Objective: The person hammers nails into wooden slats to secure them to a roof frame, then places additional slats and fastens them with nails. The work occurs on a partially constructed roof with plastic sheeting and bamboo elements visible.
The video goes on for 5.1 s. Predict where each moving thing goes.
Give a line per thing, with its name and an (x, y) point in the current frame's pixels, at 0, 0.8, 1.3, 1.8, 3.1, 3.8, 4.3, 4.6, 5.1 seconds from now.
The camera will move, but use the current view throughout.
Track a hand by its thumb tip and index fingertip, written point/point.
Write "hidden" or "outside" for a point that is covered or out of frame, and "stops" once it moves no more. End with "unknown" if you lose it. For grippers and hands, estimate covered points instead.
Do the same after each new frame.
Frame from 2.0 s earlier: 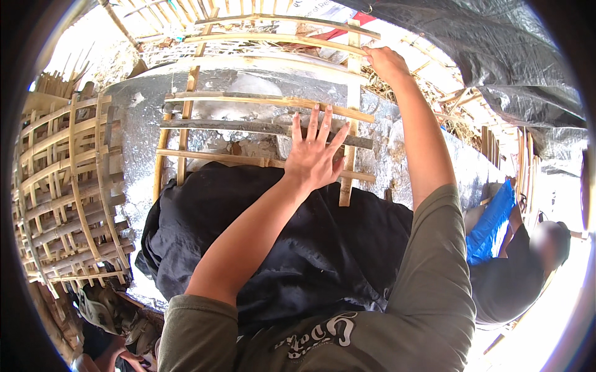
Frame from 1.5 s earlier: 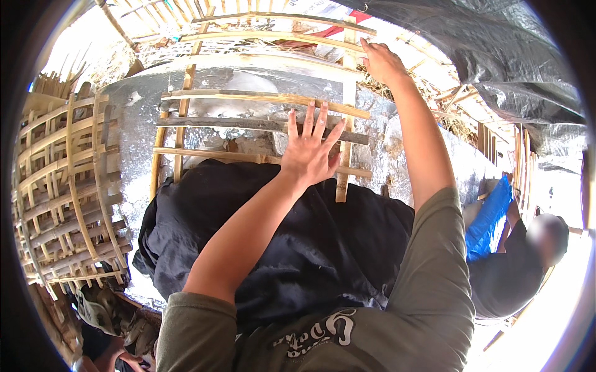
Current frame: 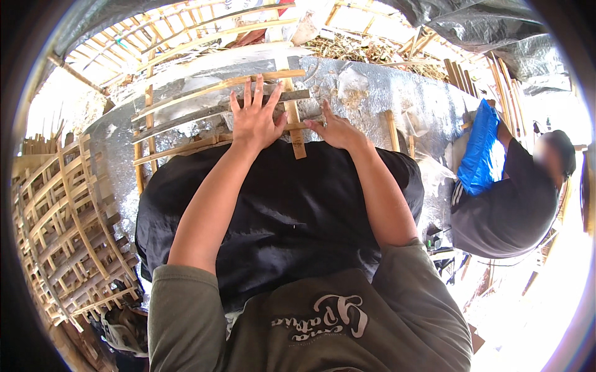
right hand: (304, 122)/(329, 102) (307, 122)/(328, 103) (314, 111)/(332, 106) (307, 122)/(303, 128) (305, 119)/(300, 123) (310, 117)/(308, 122) (319, 115)/(329, 116) (293, 109)/(306, 86) (289, 120)/(297, 94)

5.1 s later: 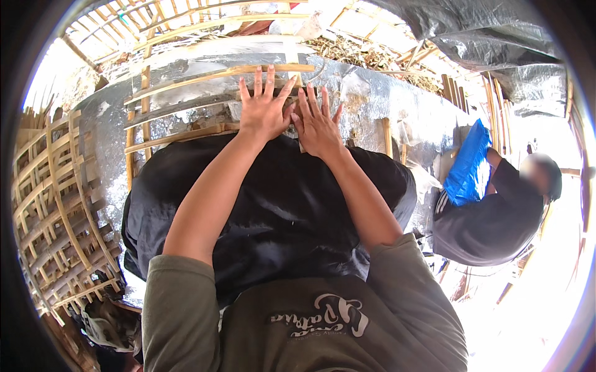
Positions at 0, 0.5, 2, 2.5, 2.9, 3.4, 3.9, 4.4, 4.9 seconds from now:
left hand: (290, 105)/(294, 78) (289, 100)/(291, 77) (278, 93)/(271, 71) (279, 95)/(272, 71) (274, 94)/(266, 70) unknown
right hand: (291, 116)/(301, 91) (291, 116)/(300, 91) (288, 117)/(298, 91) (293, 115)/(306, 89) (397, 117)/(395, 111) (399, 131)/(397, 123) (396, 129)/(396, 123) (404, 131)/(407, 126) (398, 138)/(404, 132)

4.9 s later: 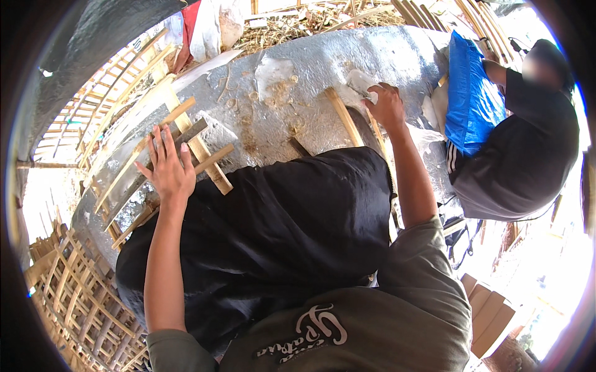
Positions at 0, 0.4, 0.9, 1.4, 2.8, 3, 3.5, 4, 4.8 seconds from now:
small metal nail: hidden hidden hidden hidden (379, 79) (378, 79) (377, 78) (383, 79) (355, 76)
right hand: (363, 101)/(368, 89) (362, 94)/(358, 86) (363, 89)/(362, 89) (366, 85)/(368, 82) (379, 79)/(376, 72) (378, 79)/(377, 73) (379, 75)/(378, 74) (387, 75)/(384, 71) (361, 78)/(361, 71)

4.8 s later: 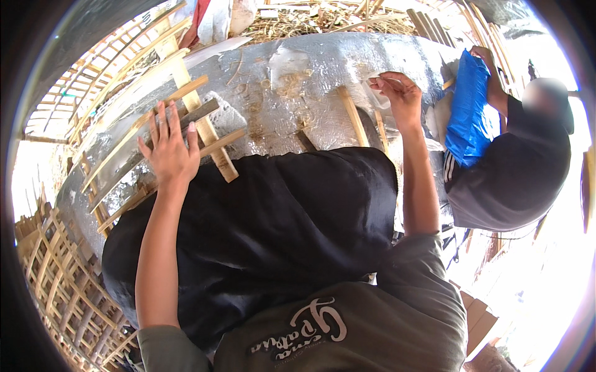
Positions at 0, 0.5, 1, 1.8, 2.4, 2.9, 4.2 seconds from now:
small metal nail: (372, 79) (261, 83) (202, 104) (205, 106) (223, 127) (224, 138) (210, 103)
right hand: (378, 82)/(379, 75) (264, 85)/(260, 78) (206, 103)/(205, 103) (210, 107)/(211, 106) (226, 126)/(225, 123) (227, 135)/(226, 132) (213, 101)/(213, 101)

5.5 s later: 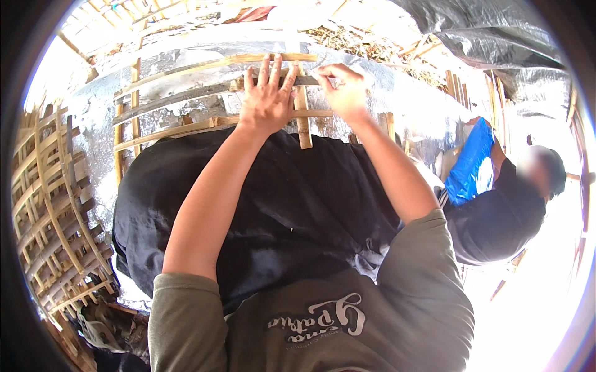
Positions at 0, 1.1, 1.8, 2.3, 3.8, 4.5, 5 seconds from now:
left hand: (292, 89)/(297, 63) (275, 89)/(282, 63) (274, 91)/(282, 64) unknown
right hand: (320, 77)/(319, 75) (412, 124)/(418, 118) (405, 128)/(412, 121) (400, 123)/(400, 116) (401, 125)/(401, 122) (409, 121)/(412, 121) (423, 125)/(423, 123)

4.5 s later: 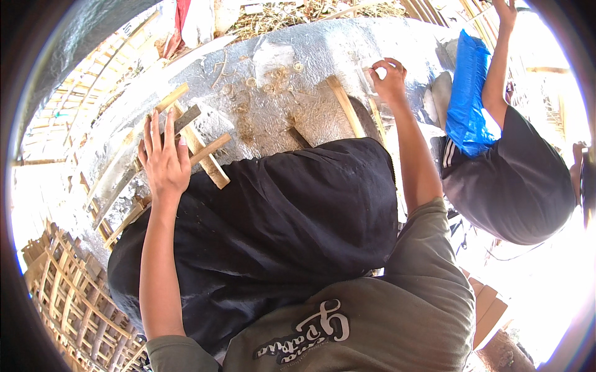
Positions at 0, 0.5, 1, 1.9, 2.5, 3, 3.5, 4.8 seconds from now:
small metal nail: hidden (386, 68) (385, 74) (386, 73) (225, 123) (205, 148) (210, 146) (211, 143)
right hand: (370, 71)/(373, 69) (387, 68)/(386, 66) (386, 73)/(385, 72) (385, 74)/(385, 68) (238, 121)/(230, 116) (209, 146)/(213, 143) (213, 143)/(216, 143) (218, 142)/(219, 143)

